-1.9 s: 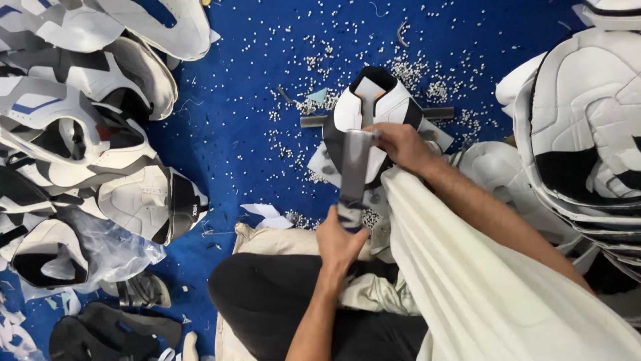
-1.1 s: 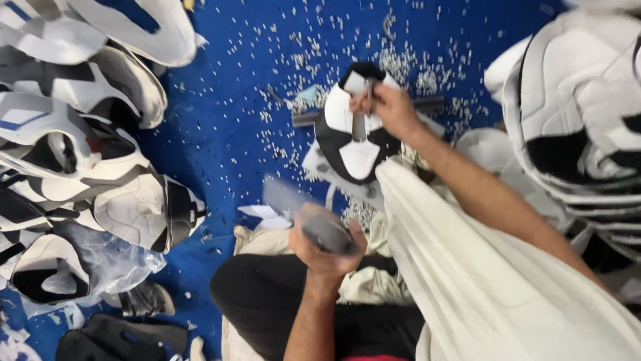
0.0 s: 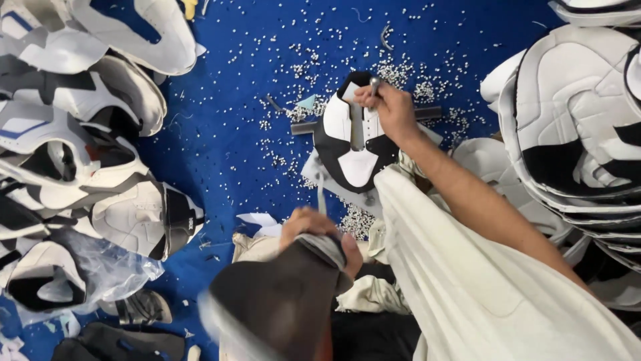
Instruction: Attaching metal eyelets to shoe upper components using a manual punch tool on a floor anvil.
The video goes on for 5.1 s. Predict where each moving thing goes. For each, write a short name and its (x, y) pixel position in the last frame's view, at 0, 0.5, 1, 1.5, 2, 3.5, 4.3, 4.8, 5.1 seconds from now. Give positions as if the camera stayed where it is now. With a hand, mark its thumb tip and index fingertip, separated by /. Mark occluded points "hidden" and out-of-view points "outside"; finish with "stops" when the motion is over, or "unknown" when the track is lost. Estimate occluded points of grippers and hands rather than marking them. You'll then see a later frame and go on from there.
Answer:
flat metal striking bar with wrapped handle: (280, 301) (300, 198) (288, 285) (252, 324) (283, 270) (255, 265) (328, 246) stops
small metal hole punch: (375, 88) (360, 112) (342, 136) (347, 114) (351, 109) (352, 85) (448, 159) (498, 198) (468, 133)
black and white shoe upper: (356, 132) (356, 132) (356, 132) (356, 132) (356, 132) (356, 132) (364, 132) (69, 29) hidden
white and gray shoe upper with blue stripes: (491, 175) (491, 175) (491, 175) (491, 175) (491, 175) (491, 175) (491, 175) (512, 191) (486, 135)
left hand: (351, 224)/(328, 219) (340, 231)/(319, 228) (340, 233)/(321, 231) (335, 256)/(299, 248) (340, 229)/(313, 223) (339, 235)/(306, 225) (338, 161)/(314, 147) (274, 178)/(269, 173) (300, 201)/(300, 197)
right hand: (371, 94)/(367, 100) (358, 106)/(355, 108) (348, 138)/(335, 135) (342, 124)/(340, 126) (344, 112)/(341, 115) (347, 83)/(345, 88) (465, 192)/(475, 173) (477, 198)/(503, 197) (455, 135)/(457, 133)

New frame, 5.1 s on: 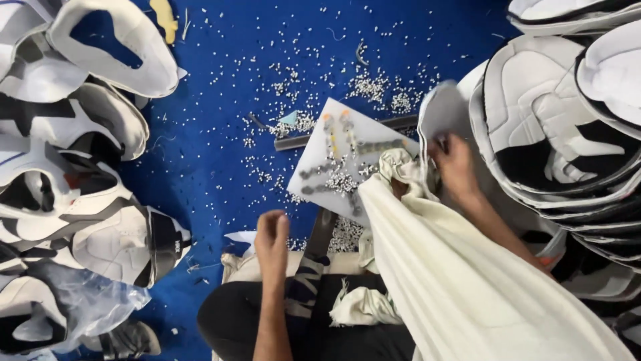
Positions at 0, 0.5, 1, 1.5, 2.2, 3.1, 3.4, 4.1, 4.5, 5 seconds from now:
flat metal striking bar with wrapped handle: (312, 259) (312, 259) (312, 259) (312, 259) (304, 251) (294, 204) (248, 319) (298, 251) (282, 231) (269, 224)
small metal hole punch: (442, 143) (370, 164) (370, 148) (370, 136) (351, 140) (353, 126) (352, 128) (348, 144) (348, 117) (348, 105)
white and gray shoe upper with blue stripes: (456, 145) (313, 171) (338, 148) stops
left hand: (284, 219)/(284, 215) (286, 177)/(284, 170) (329, 200)/(342, 181) (351, 208)/(355, 185) (323, 296)/(296, 268) (336, 245)/(318, 242) (336, 296)/(295, 274) (340, 236)/(320, 231) (336, 236)/(293, 222) (339, 234)/(312, 226)
right hand: (430, 146)/(432, 144) (352, 168)/(351, 158) (373, 154)/(361, 142) (366, 143)/(361, 141) (351, 147)/(344, 148) (352, 131)/(347, 136) (352, 135)/(346, 138) (350, 145)/(338, 142) (345, 124)/(341, 125) (344, 112)/(339, 113)

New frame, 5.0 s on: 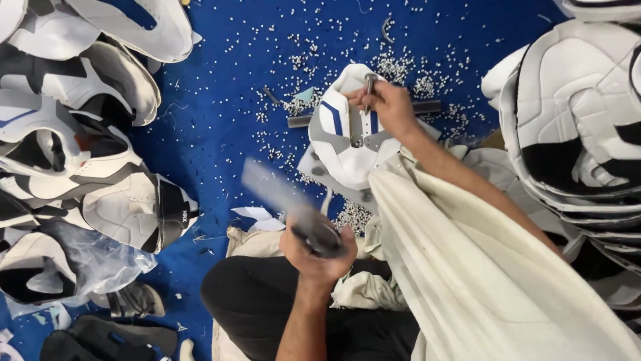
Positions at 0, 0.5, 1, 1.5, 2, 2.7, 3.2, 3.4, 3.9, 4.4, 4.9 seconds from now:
flat metal striking bar with wrapped handle: (292, 206) (315, 178) (333, 172) (203, 309) (298, 196) (322, 182) (319, 174) (260, 212) (270, 205) (263, 196) (317, 215)
small metal hole punch: (369, 88) (375, 85) (383, 77) (339, 116) (356, 102) (342, 123) (341, 124) (346, 101) (348, 90) (350, 77) (382, 78)
left hand: (350, 221)/(323, 211) (352, 221)/(328, 217) (351, 207)/(334, 202) (327, 273)/(280, 267) (335, 228)/(319, 225) (341, 217)/(324, 214) (340, 210)/(323, 207) (332, 230)/(303, 222) (339, 226)/(308, 213) (331, 227)/(300, 217) (334, 259)/(303, 250)
right hand: (363, 95)/(358, 96) (372, 82)/(367, 88) (380, 73)/(375, 79) (342, 124)/(336, 127) (352, 102)/(345, 106) (342, 128)/(333, 125) (348, 126)/(338, 128) (341, 104)/(337, 106) (345, 92)/(340, 94) (345, 78)/(341, 82) (385, 69)/(378, 77)

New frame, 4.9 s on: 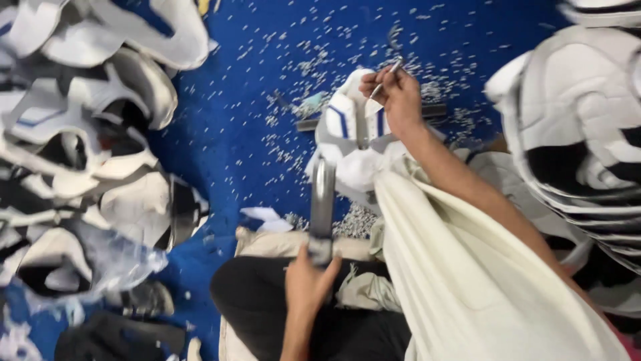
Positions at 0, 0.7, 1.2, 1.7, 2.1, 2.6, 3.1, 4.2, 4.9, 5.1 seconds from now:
flat metal striking bar with wrapped handle: (322, 213) (334, 238) (334, 238) (334, 238) (334, 238) hidden hidden (333, 220) (281, 313) (351, 179)
small metal hole punch: (385, 80) hidden hidden (489, 101) (431, 107) (406, 111) (388, 113) (362, 156) (368, 123) (368, 118)
white and gray shoe upper with blue stripes: (361, 130) (206, 10) (50, 18) (50, 18) (50, 18) (50, 18) hidden hidden hidden hidden
black and white shoe upper: (581, 115) (580, 99) (412, 159) (357, 128) (353, 133) (345, 122) (350, 131) stops
left hand: (339, 257)/(310, 249) (242, 124)/(236, 126) (367, 188)/(346, 158) (319, 197)/(317, 160) (323, 166)/(322, 145) (344, 176)/(352, 159) (362, 215)/(361, 184) (360, 222)/(340, 209) (344, 260)/(316, 246) (359, 220)/(344, 213)
right hand: (387, 72)/(381, 79) (517, 143)/(558, 111) (406, 145)/(416, 121) (491, 105)/(479, 123) (415, 141)/(391, 101) (397, 158)/(374, 146) (382, 126)/(373, 121) (360, 161)/(348, 149) (367, 128)/(363, 132) (369, 142)/(356, 133)

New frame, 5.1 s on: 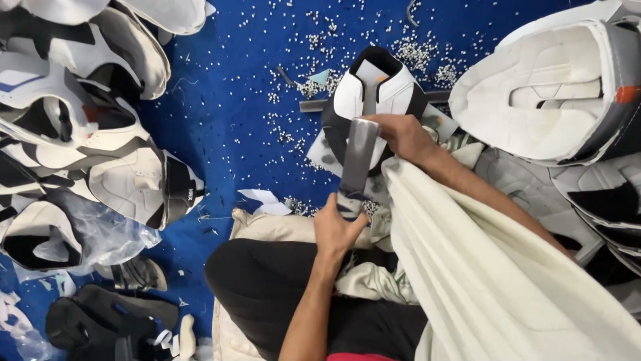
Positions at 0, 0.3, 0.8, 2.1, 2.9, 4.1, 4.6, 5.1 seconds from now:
flat metal striking bar with wrapped handle: (357, 168) (308, 246) (320, 221) (342, 169) (337, 176) (289, 293) (307, 258) (289, 281)
small metal hole punch: (376, 103) (377, 96) (377, 87) (391, 78) hidden (353, 98) (354, 103) (356, 83)
left hand: (364, 213)/(347, 204) (362, 221)/(333, 207) (360, 207)/(336, 201) (356, 197)/(339, 192) (350, 213)/(332, 206) (341, 221)/(317, 213) (344, 209)/(326, 210) (328, 212)/(315, 214)
right hand: (376, 130)/(363, 119) (376, 102)/(369, 105) (374, 93)/(367, 97) (390, 74)/(383, 80) (354, 138)/(336, 130) (355, 104)/(347, 108) (355, 104)/(344, 102) (356, 86)/(350, 91)

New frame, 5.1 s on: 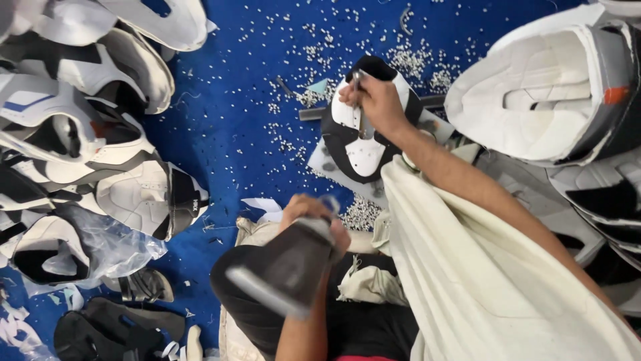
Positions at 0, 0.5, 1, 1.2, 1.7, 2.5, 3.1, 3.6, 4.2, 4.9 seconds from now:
flat metal striking bar with wrapped handle: (285, 266) hidden (326, 213) (318, 227) (318, 227) (318, 227) (318, 227) (308, 228) (342, 174) (336, 167)
small metal hole punch: (357, 86) (360, 76) (415, 58) (462, 58) (502, 72) (425, 94) (389, 105) (369, 120) (377, 129) (378, 102)
black and white shoe upper: (367, 120) (367, 120) (367, 120) (367, 120) (84, 25) hidden hidden hidden hidden hidden
white and gray shoe upper with blue stripes: (534, 96) (534, 96) (534, 96) (534, 96) (533, 107) (365, 100) (367, 119) stops
left hand: (330, 213)/(317, 214) (345, 224)/(304, 208) (327, 247)/(298, 241) (321, 195)/(296, 174) (259, 128)/(256, 128) (332, 137)/(346, 118) (371, 198)/(375, 173) (328, 267)/(305, 236) (364, 222)/(348, 212) (363, 215)/(343, 206)
right hand: (357, 90)/(351, 94) (356, 76)/(354, 79) (406, 65)/(399, 61) (458, 60)/(445, 54) (499, 79)/(490, 69) (388, 93)/(385, 69) (385, 121)/(378, 112) (367, 127)/(367, 128) (372, 135)/(364, 130) (370, 110)/(365, 108)

